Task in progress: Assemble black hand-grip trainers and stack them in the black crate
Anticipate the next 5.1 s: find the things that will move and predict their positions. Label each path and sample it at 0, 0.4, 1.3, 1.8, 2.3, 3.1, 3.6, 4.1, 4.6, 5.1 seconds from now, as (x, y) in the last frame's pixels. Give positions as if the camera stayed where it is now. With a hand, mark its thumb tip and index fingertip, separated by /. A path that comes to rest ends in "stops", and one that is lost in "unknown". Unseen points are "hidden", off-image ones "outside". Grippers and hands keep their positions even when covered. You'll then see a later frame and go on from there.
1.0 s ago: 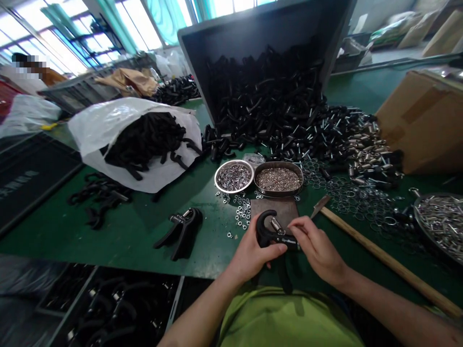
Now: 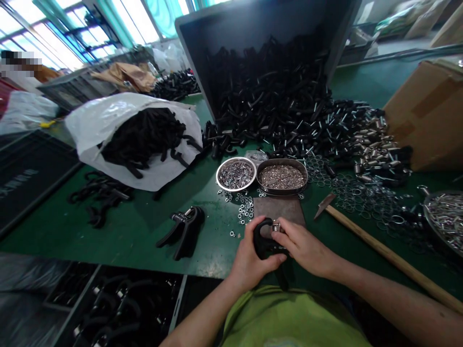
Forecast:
black hand-grip trainer: (272, 246) (277, 241) (274, 238) (274, 234) (278, 235) (280, 237) (278, 234) (274, 234) stops
wooden-handled hammer: (378, 247) (378, 247) (378, 247) (378, 247) (378, 247) (327, 237) (367, 250) (317, 209) stops
left hand: (282, 256)/(263, 218) (287, 255)/(274, 218) (234, 176)/(234, 176) (255, 218)/(256, 218) (272, 228)/(271, 230) (272, 239)/(273, 227) (270, 236)/(272, 226) (281, 249)/(279, 234) (251, 158)/(253, 157) (253, 154)/(251, 153)
right hand: (272, 232)/(277, 239) (275, 230)/(278, 231) (239, 175)/(239, 176) (276, 207)/(272, 211) (278, 216)/(275, 213) (305, 227)/(292, 215) (329, 232)/(323, 217) (279, 168)/(278, 170) (252, 158)/(254, 155) (254, 155)/(255, 153)

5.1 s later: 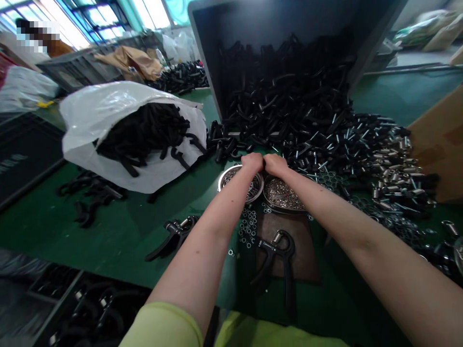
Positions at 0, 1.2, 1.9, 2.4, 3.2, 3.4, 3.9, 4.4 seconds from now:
black hand-grip trainer: (276, 258) (278, 259) (281, 260) (283, 262) (284, 262) (284, 263) (286, 261) (281, 263)
wooden-handled hammer: (329, 238) (329, 238) (397, 280) (341, 269) (352, 280) (352, 286) (352, 289) (355, 306)
left hand: (261, 164)/(259, 162) (267, 249)/(264, 245) (282, 254)/(279, 250) (281, 254)/(278, 250) (282, 258)/(277, 252) (282, 256)/(277, 251) (283, 254)/(278, 250) (274, 267)/(269, 262)
right hand: (262, 165)/(264, 163) (282, 235)/(281, 234) (366, 264)/(372, 258) (332, 264)/(314, 241) (346, 279)/(325, 255) (343, 285)/(323, 260) (344, 290)/(324, 264) (353, 311)/(326, 279)

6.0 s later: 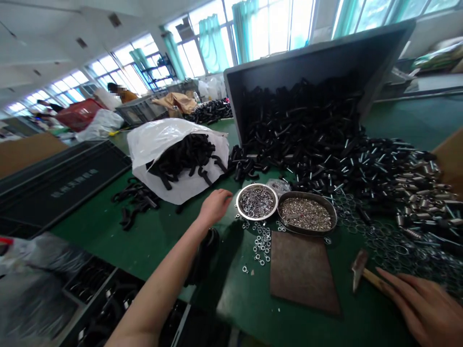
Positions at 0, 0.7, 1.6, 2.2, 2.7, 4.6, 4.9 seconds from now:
wooden-handled hammer: (405, 299) (448, 337) stops
black grip handle with adjuster housing: hidden (262, 169) (250, 247) (268, 273) (285, 289) (314, 286) (302, 297)
steel coil spring: hidden hidden (332, 273) (314, 291) (317, 281) hidden (312, 266)
left hand: (231, 198)/(233, 197) (273, 172)/(272, 162) (249, 246)/(253, 245) (296, 282)/(288, 272) (305, 291)/(302, 289) unknown
right hand: (386, 294)/(375, 275) (400, 224)/(391, 223) (331, 268)/(327, 264) (309, 295)/(307, 285) (311, 281)/(311, 272) (326, 278)/(315, 277) (400, 226)/(392, 220)

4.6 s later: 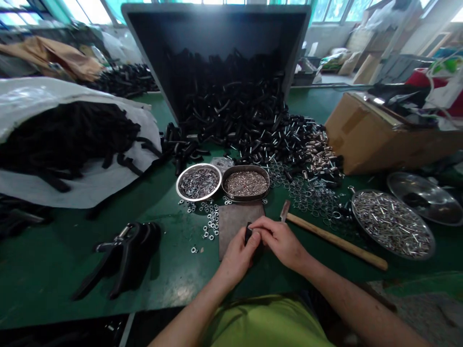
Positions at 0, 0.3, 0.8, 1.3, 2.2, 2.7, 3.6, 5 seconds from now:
black grip handle with adjuster housing: (249, 237) (240, 250) (235, 243) (235, 240) (229, 232) (236, 238) (235, 239) (224, 228)
steel coil spring: hidden (248, 223) (224, 220) (227, 220) (229, 211) (242, 222) hidden (235, 217)
adjusting screw with black knob: hidden hidden (295, 176) (247, 231) (238, 230) hidden hidden hidden
right hand: (257, 227)/(250, 231) (305, 177)/(302, 174) (298, 182)/(296, 176) (246, 230)/(249, 234) (233, 221)/(236, 230) (199, 185)/(199, 188) (240, 224)/(234, 219) (217, 167)/(219, 166)

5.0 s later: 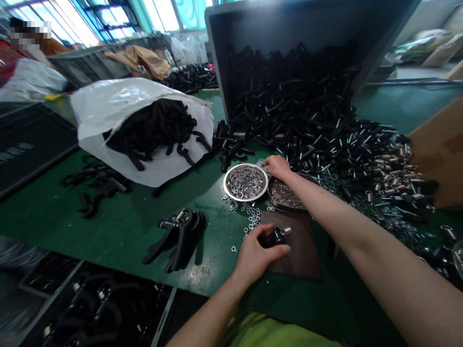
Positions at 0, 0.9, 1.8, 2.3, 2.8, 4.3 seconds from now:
wooden-handled hammer: (408, 292) (408, 292) (408, 292) (412, 296) (375, 289) (398, 291)
black grip handle with adjuster housing: (273, 239) (268, 244) (284, 251) (283, 252) (283, 253) (301, 247)
steel coil spring: (287, 231) (268, 217) (293, 236) (295, 240) (294, 243) (293, 225)
left hand: (287, 248)/(275, 227) (253, 221)/(265, 228) (297, 269)/(291, 238) (292, 275)/(284, 244) (292, 275)/(284, 244) unknown
right hand: (263, 169)/(264, 168) (278, 188)/(275, 188) (296, 245)/(296, 247) (364, 261)/(371, 260) (347, 272)/(327, 256) (302, 232)/(294, 228)

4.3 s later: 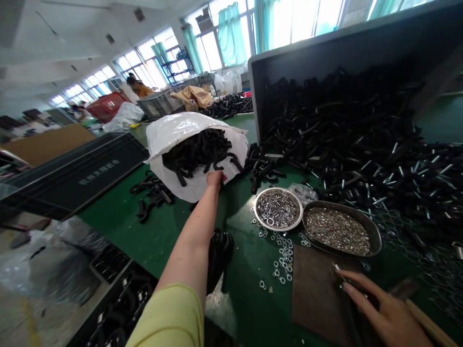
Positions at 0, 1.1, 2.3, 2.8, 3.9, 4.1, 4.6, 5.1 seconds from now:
wooden-handled hammer: (427, 323) (427, 323) (427, 323) (427, 323) (427, 323) (427, 323) (427, 323) outside
black grip handle with adjuster housing: (351, 308) outside outside (334, 330) stops
steel coil spring: (338, 273) (350, 307) (335, 303) (322, 282) stops
black hooked grip handle: hidden (318, 299) (318, 305) (300, 306) (299, 305) (299, 306) (302, 301) (303, 298)
right hand: (353, 289)/(340, 279) outside (337, 312)/(336, 316) (285, 207)/(285, 208) (325, 268)/(325, 272) (321, 264)/(321, 267) (342, 287)/(337, 270) outside/(432, 332)

